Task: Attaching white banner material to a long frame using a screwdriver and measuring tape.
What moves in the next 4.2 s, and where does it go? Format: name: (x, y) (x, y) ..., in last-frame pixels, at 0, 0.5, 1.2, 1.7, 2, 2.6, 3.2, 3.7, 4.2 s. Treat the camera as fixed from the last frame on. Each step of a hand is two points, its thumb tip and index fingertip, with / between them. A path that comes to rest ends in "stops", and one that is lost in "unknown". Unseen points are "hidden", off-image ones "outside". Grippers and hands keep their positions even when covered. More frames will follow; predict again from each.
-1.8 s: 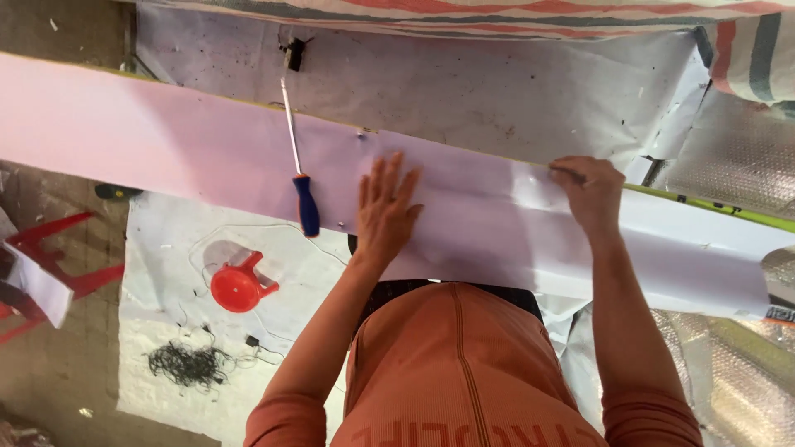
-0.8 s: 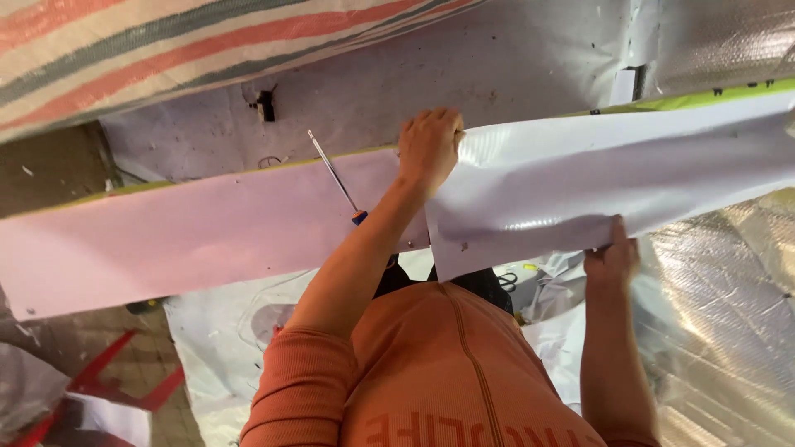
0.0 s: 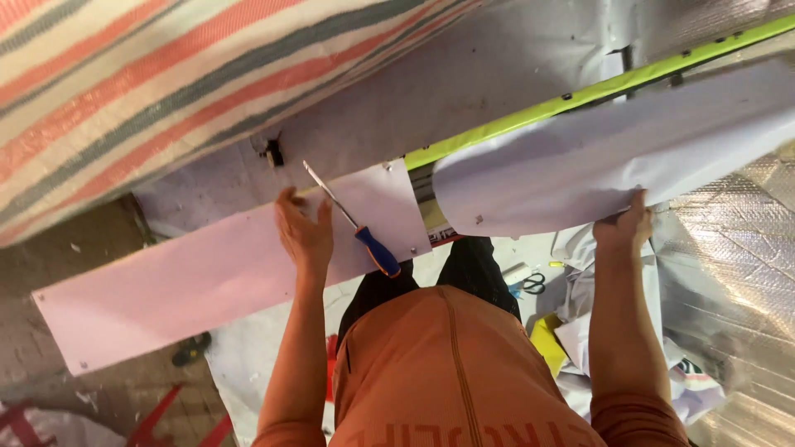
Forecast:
blue and orange screwdriver: (358, 228) (353, 226) (361, 231) (415, 222) (494, 211) (443, 185) (421, 191) (410, 200) (401, 187)
loose white banner sheet: (609, 155) (693, 114) (597, 129) (586, 121) stops
left hand: (325, 201)/(294, 191) (349, 206)/(318, 176) (363, 210)/(326, 169) (393, 203)/(389, 198) (384, 208)/(384, 204) (388, 174)/(389, 163) stops
right hand: (645, 186)/(636, 195) (783, 142)/(783, 116) (582, 209)/(575, 216) (448, 284)/(460, 230) (526, 238)/(553, 220) (464, 200)/(479, 188) (435, 216)/(439, 202) (424, 231)/(415, 230) (415, 212)/(414, 213)

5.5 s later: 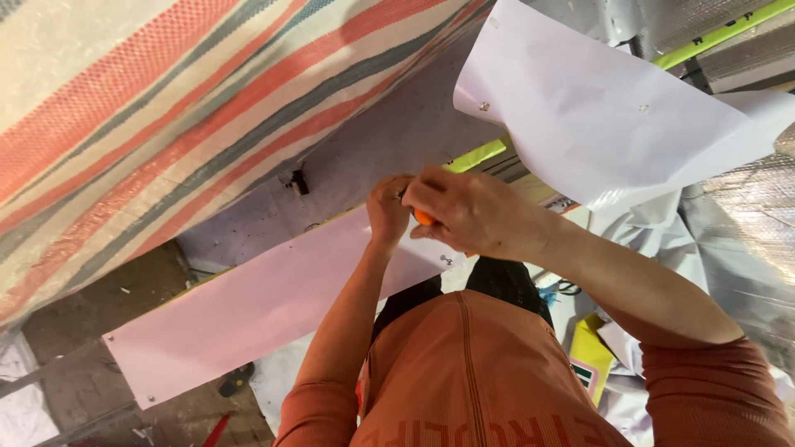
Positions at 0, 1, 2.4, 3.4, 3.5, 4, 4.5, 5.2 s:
blue and orange screwdriver: (420, 212) (423, 202) (415, 191) stops
right hand: (413, 240)/(427, 210) (416, 221)/(422, 199) (436, 206)/(422, 187) (455, 206)/(428, 190) (435, 223)/(447, 185) (439, 208)/(427, 194) (454, 210)/(427, 195) (436, 208)/(429, 192)

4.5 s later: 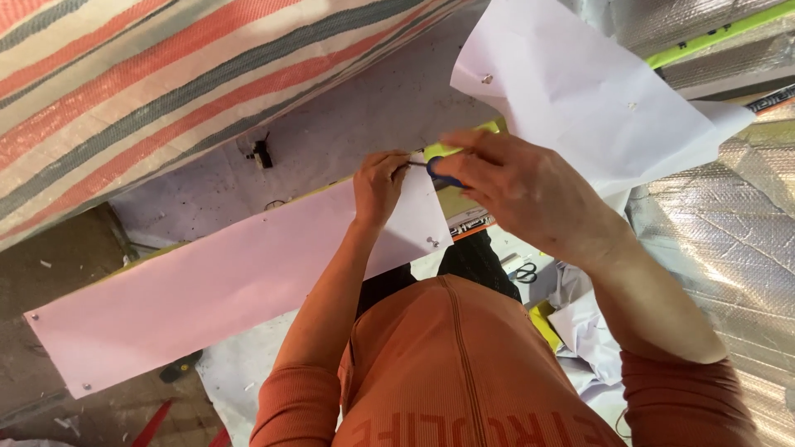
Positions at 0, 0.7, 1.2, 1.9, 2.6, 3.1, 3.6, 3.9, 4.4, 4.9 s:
right hand: (467, 188)/(444, 169) (448, 184)/(445, 166) (457, 188)/(431, 177) (424, 188)/(446, 162) (462, 193)/(435, 164) (445, 195)/(467, 162) (469, 177)/(438, 160) (459, 190)/(444, 149) (460, 184)/(444, 158) (467, 179)/(446, 154)

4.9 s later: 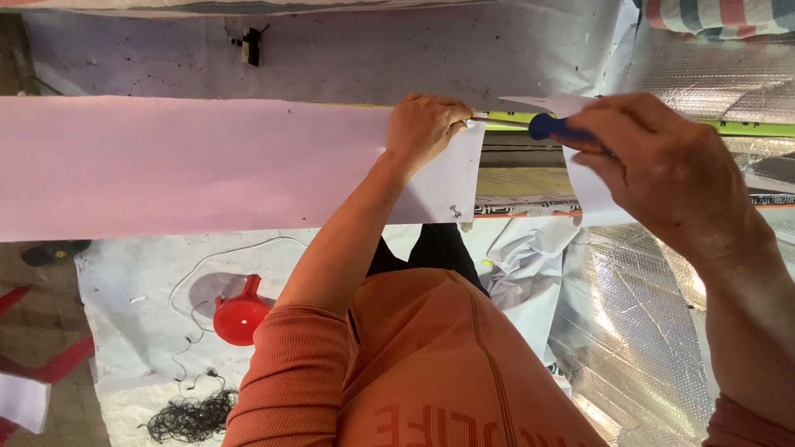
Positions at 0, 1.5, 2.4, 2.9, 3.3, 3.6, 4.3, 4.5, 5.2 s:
blue and orange screwdriver: (540, 127) (540, 126) (575, 227) (557, 251) (561, 261) (554, 257) (537, 269) (536, 268) (543, 251)
left hand: (462, 122)/(471, 116) (469, 130)/(459, 123) (457, 213)/(455, 201) (455, 212)/(458, 214) (453, 215)/(455, 213) (439, 213)/(451, 201) (419, 235)/(452, 217) (423, 236)/(454, 217) (432, 240)/(452, 216)
right hand: (578, 156)/(576, 120) (566, 144)/(589, 115) (598, 254)/(613, 222) (580, 271)/(585, 253) (578, 279)/(585, 262) (568, 275)/(576, 257) (548, 288)/(556, 267) (549, 287)/(555, 266) (549, 267)/(574, 241)

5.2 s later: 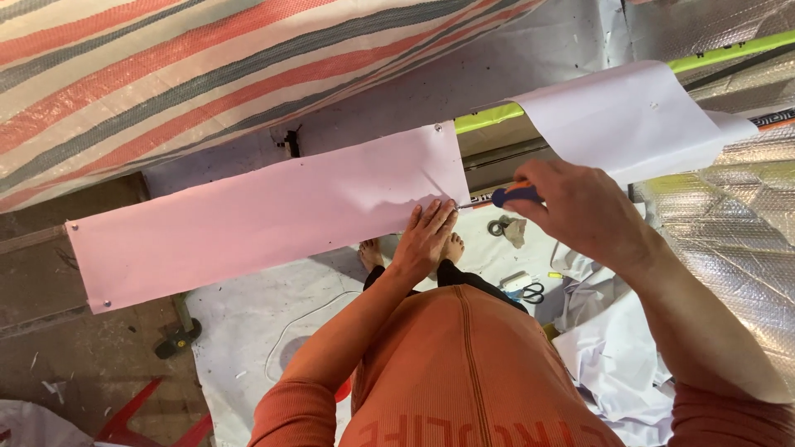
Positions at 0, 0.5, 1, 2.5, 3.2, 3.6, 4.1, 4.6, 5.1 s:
right hand: (509, 207)/(523, 180) (523, 207)/(520, 183) (518, 213)/(513, 185) (514, 216)/(535, 185) (534, 214)/(519, 194) (528, 225)/(525, 175) stops

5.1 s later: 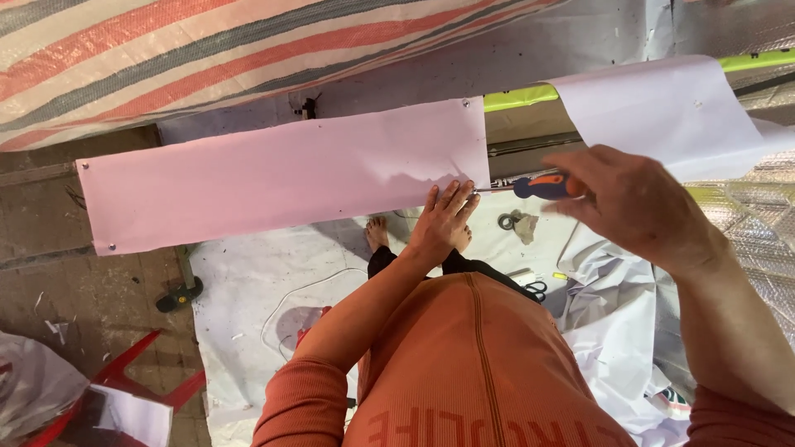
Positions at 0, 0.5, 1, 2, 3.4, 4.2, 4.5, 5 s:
right hand: (550, 216)/(546, 161) (549, 221)/(547, 179) (544, 218)/(543, 183) (525, 230)/(530, 184) (512, 218)/(517, 183) (519, 214)/(519, 189) (524, 220)/(519, 193) (521, 216)/(540, 194)

